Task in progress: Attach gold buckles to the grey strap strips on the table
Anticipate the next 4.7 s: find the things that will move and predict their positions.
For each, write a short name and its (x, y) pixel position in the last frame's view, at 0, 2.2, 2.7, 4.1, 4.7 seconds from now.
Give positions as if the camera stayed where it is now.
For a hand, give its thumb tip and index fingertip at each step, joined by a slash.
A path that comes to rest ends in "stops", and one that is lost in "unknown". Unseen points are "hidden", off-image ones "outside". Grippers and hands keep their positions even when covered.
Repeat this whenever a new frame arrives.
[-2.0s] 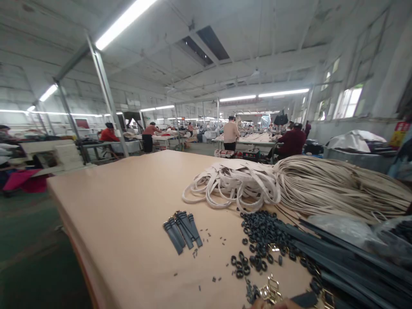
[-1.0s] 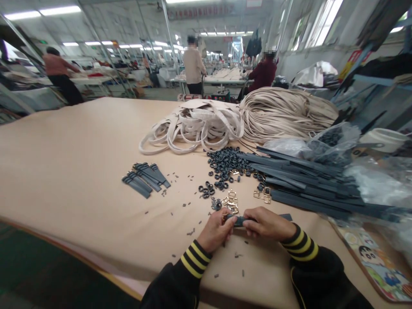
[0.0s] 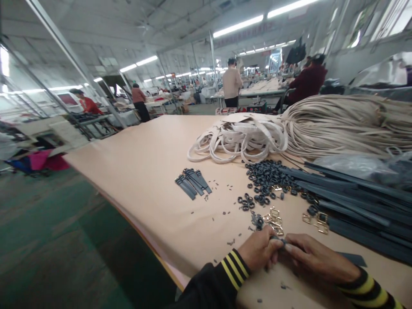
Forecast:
grey strap strip: (303, 257) (336, 248) (293, 254) (289, 253) (291, 256)
left hand: (280, 242)/(280, 244) (239, 212)/(241, 211) (263, 225)/(262, 236) (258, 226)/(256, 220) (261, 226)/(261, 238)
right hand: (282, 247)/(283, 261) (313, 243)/(316, 247) (278, 246)/(275, 248) (275, 243)/(273, 246) (280, 241)/(276, 251)

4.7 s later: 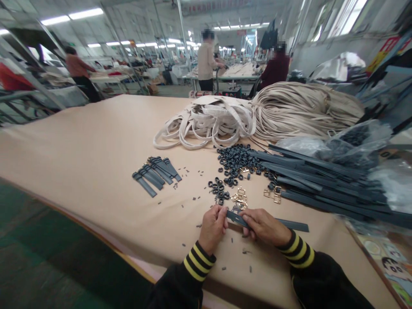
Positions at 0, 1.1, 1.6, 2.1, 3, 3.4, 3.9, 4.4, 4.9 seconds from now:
grey strap strip: (251, 228) (238, 222) (234, 218) (237, 220) (234, 221) (233, 222) (233, 220) (237, 215) (236, 215)
left hand: (227, 207)/(227, 218) (207, 197)/(207, 204) (205, 197)/(205, 202) (204, 198)/(204, 204) (209, 201)/(205, 200) (208, 201)/(203, 200) (209, 199)/(204, 197) (220, 184)/(219, 183) (219, 185)/(219, 183)
right hand: (242, 217)/(239, 227) (244, 222)/(237, 221) (245, 208)/(239, 214) (243, 212)/(238, 219) (245, 214)/(240, 220) (245, 213)/(243, 219) (245, 215)/(243, 219) (242, 222)/(245, 228) (241, 220)/(245, 225)

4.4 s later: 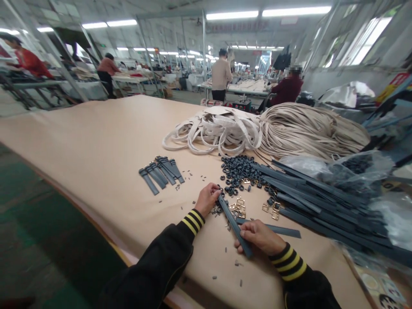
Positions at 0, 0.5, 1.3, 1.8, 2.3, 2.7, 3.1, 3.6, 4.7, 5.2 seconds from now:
grey strap strip: (234, 225) (234, 224) (240, 212) (240, 220) (238, 221) (246, 245) (248, 261) (248, 260) (233, 214) (231, 219)
left hand: (221, 192)/(220, 191) (220, 192)/(220, 191) (221, 193)/(222, 193) (219, 189)/(218, 201) (218, 188)/(219, 203) (229, 204)/(224, 215) (232, 211)/(229, 222) (228, 208)/(227, 218) (233, 211)/(227, 215) unknown
right hand: (239, 232)/(241, 239) (239, 231)/(241, 236) (243, 220)/(241, 229) (244, 218)/(239, 232) (243, 222)/(238, 234) (239, 228)/(235, 232) (239, 232)/(232, 230) (239, 232)/(233, 230) (235, 217)/(237, 230) unknown

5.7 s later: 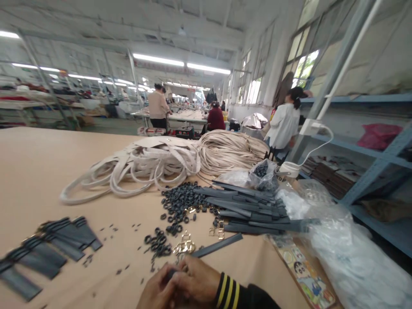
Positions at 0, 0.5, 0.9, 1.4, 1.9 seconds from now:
grey strap strip: (175, 279) (190, 288) (213, 259) (214, 262) (209, 265)
gold buckle: hidden hidden hidden (195, 246) (188, 250)
left hand: (186, 270)/(184, 277) (172, 267)/(171, 276) (186, 246)/(191, 246) (192, 239)/(194, 238) (188, 241)/(185, 246)
right hand: (177, 277)/(178, 273) (181, 280)/(182, 295) (202, 238)/(201, 243) (201, 238)/(201, 246) (196, 247)/(194, 255)

